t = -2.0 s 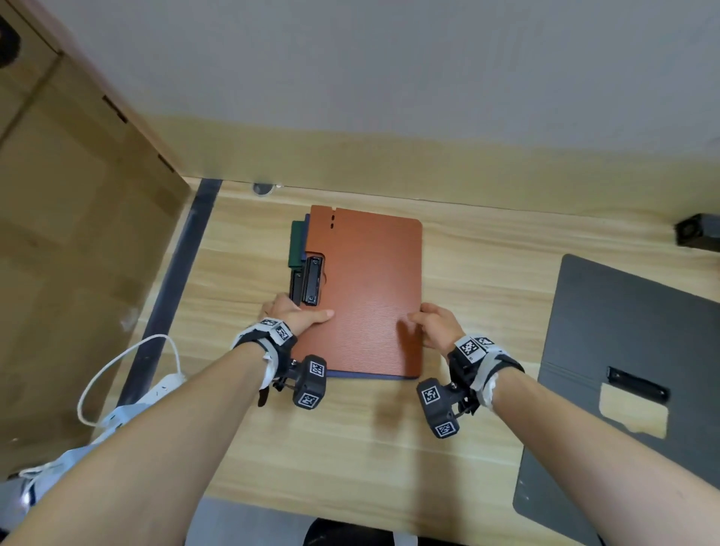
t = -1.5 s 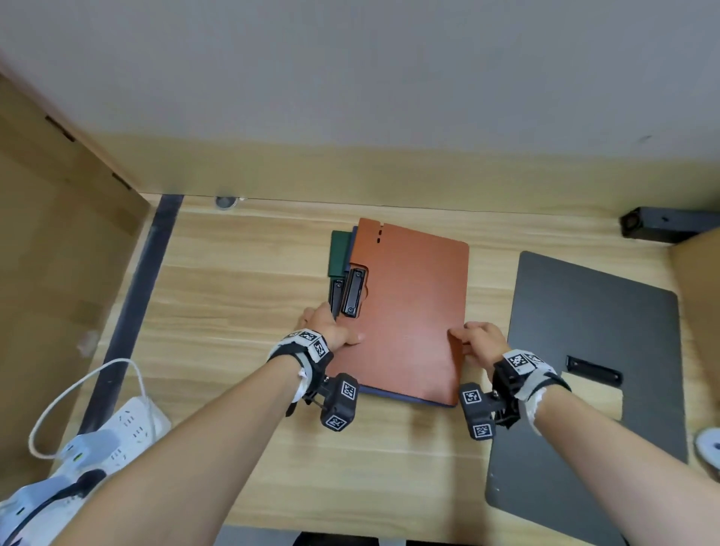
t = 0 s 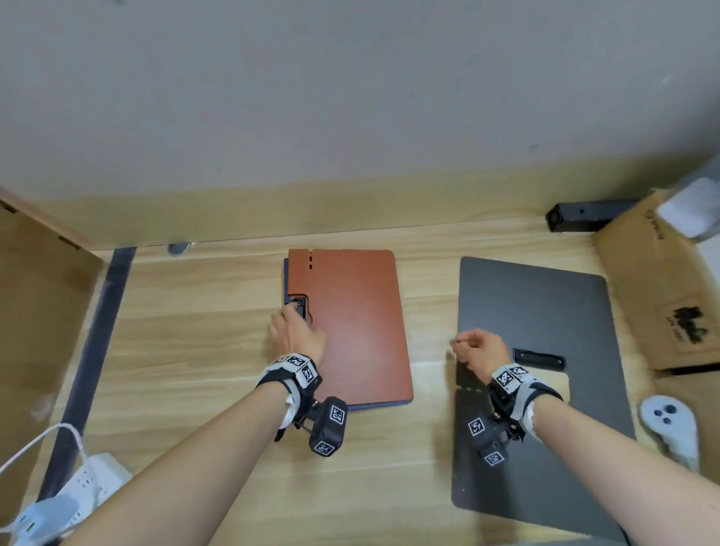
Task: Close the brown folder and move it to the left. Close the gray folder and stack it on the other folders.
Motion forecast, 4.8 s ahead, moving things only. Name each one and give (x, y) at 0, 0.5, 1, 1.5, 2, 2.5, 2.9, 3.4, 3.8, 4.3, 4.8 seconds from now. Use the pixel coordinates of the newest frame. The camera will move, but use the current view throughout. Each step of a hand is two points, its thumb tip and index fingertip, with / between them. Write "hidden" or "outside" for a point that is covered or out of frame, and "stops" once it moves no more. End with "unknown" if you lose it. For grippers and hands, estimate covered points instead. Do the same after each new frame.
stack of folders with brown cover: (349, 326) (503, 320) stops
gray clip folder: (540, 371) (546, 378) (552, 386) (472, 376) (462, 413) (485, 389) (492, 374) (526, 381) (510, 375) (508, 370) (420, 320)
left hand: (314, 333)/(293, 311) (462, 368)/(449, 351) (467, 371)/(464, 364) (406, 314)/(409, 314) (422, 321)/(410, 326) (366, 314)/(350, 298) (419, 288)/(420, 274) (506, 299)/(473, 276) (485, 349)/(493, 335) (427, 367)/(413, 354) (369, 326)/(350, 322)
right hand: (458, 345)/(454, 341) (528, 392)/(521, 384) (519, 401)/(517, 398) (545, 325)/(540, 319) (546, 348)/(543, 350) (576, 346)/(573, 355) (577, 362)/(563, 350) (556, 345)/(541, 340) (547, 329)/(528, 336) (557, 361)/(550, 358) (471, 312)/(466, 294)

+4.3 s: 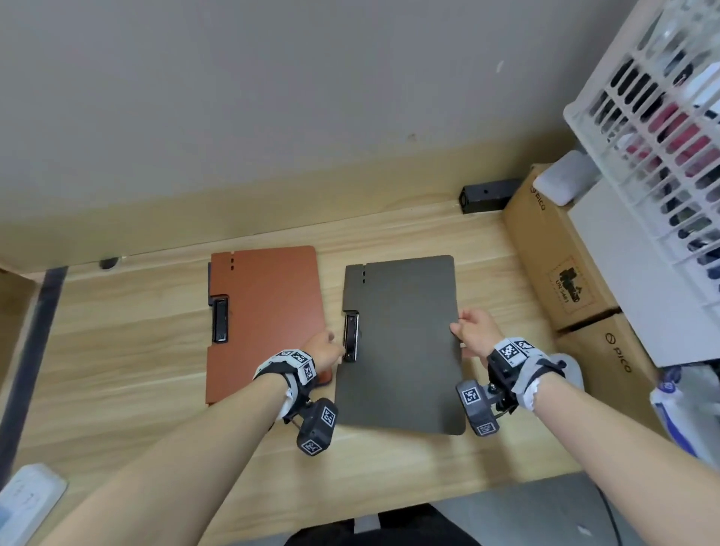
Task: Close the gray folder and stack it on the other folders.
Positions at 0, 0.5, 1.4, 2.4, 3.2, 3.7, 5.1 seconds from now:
stack of folders with brown cover: (268, 321) (268, 321) (254, 258) (331, 190) (340, 248) (321, 223) (317, 256)
gray clip folder: (402, 343) (325, 306) (273, 338) (345, 269) (348, 287) (343, 273) (336, 298)
left hand: (341, 350)/(333, 340) (280, 316)/(269, 315) (237, 340)/(230, 353) (302, 295)/(279, 262) (307, 308)/(288, 271) (300, 281)/(275, 241) (284, 328)/(274, 292)
right hand: (455, 332)/(446, 329) (375, 295)/(372, 279) (314, 331)/(320, 323) (396, 273)/(396, 244) (383, 283)/(395, 257) (375, 260)/(390, 237) (374, 298)/(381, 278)

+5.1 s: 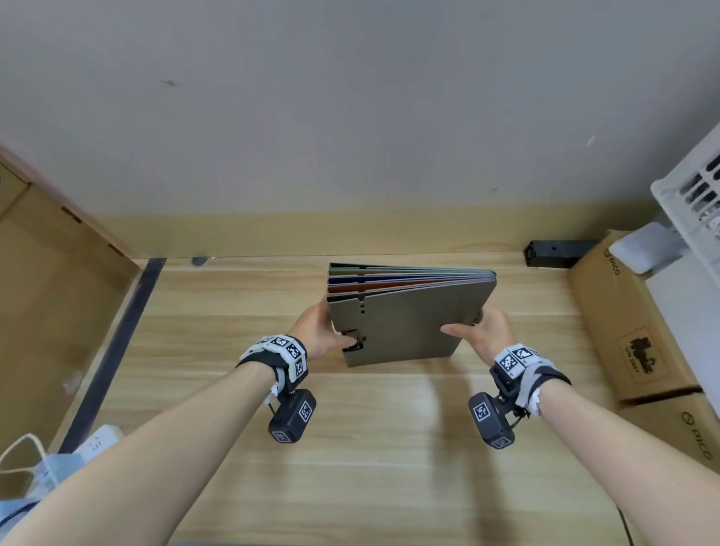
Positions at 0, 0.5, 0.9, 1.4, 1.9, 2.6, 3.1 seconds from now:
stack of folders with brown cover: (403, 281) (403, 282) (340, 224) hidden hidden hidden hidden
gray clip folder: (406, 323) (407, 322) (337, 296) (226, 314) (188, 314) (178, 309) (178, 309)
left hand: (356, 342)/(349, 308) (353, 347)/(349, 321) (282, 327)/(285, 300) (179, 330)/(185, 321) (146, 320)/(145, 313) (131, 313)/(134, 309) (133, 310)/(131, 309)
right hand: (442, 329)/(450, 312) (444, 335)/(447, 320) (372, 318)/(373, 303) (256, 323)/(266, 307) (222, 320)/(230, 310) (208, 315)/(221, 307) (210, 313)/(223, 307)

